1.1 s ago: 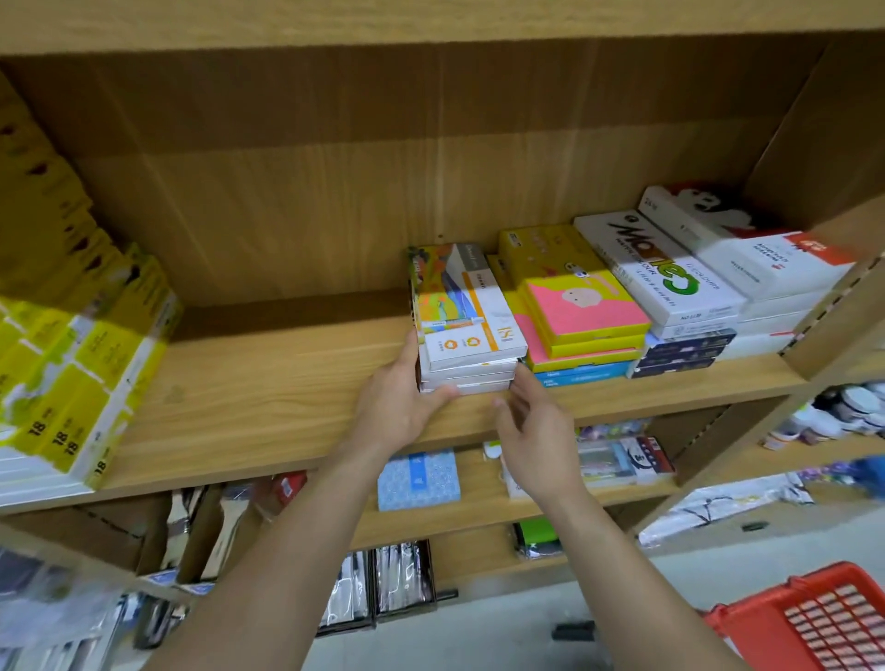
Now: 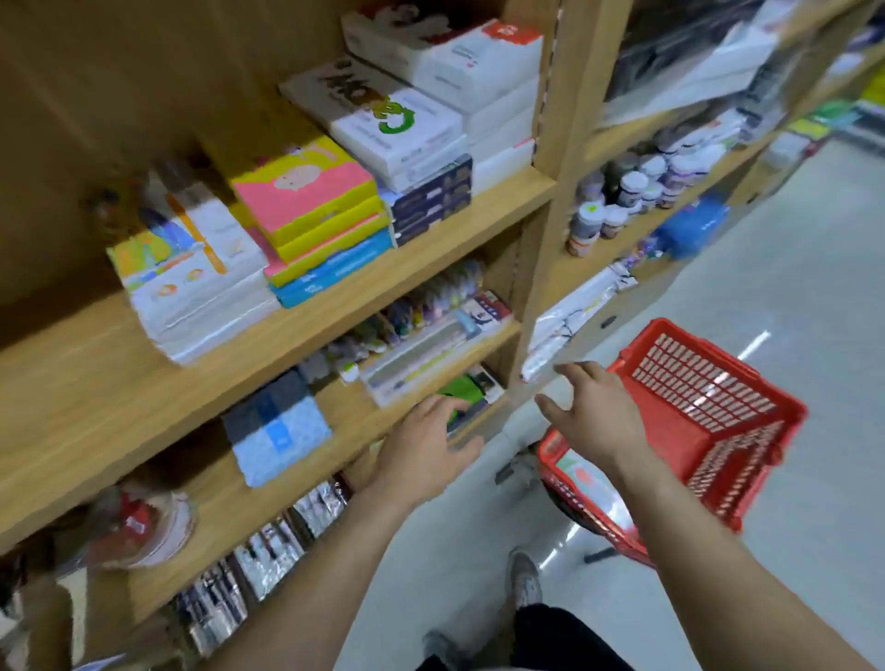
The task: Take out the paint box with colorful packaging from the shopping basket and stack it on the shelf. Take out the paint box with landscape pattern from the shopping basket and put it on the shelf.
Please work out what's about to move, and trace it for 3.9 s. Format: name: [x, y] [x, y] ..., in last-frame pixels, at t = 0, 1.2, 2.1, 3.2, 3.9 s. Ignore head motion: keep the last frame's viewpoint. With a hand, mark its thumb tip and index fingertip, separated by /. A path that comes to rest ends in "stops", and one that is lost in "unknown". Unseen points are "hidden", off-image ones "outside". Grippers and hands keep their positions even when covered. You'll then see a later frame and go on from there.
paint box with orange landscape pattern: [597, 487] [609, 456] [738, 347] outside outside
left hand: [479, 432]/[466, 400] [587, 418]/[583, 378] [637, 368]/[603, 330] outside outside
right hand: [538, 398]/[556, 371] [617, 465]/[642, 468] [762, 356]/[771, 334] [27, 447]/[54, 368] [3, 427]/[18, 368]

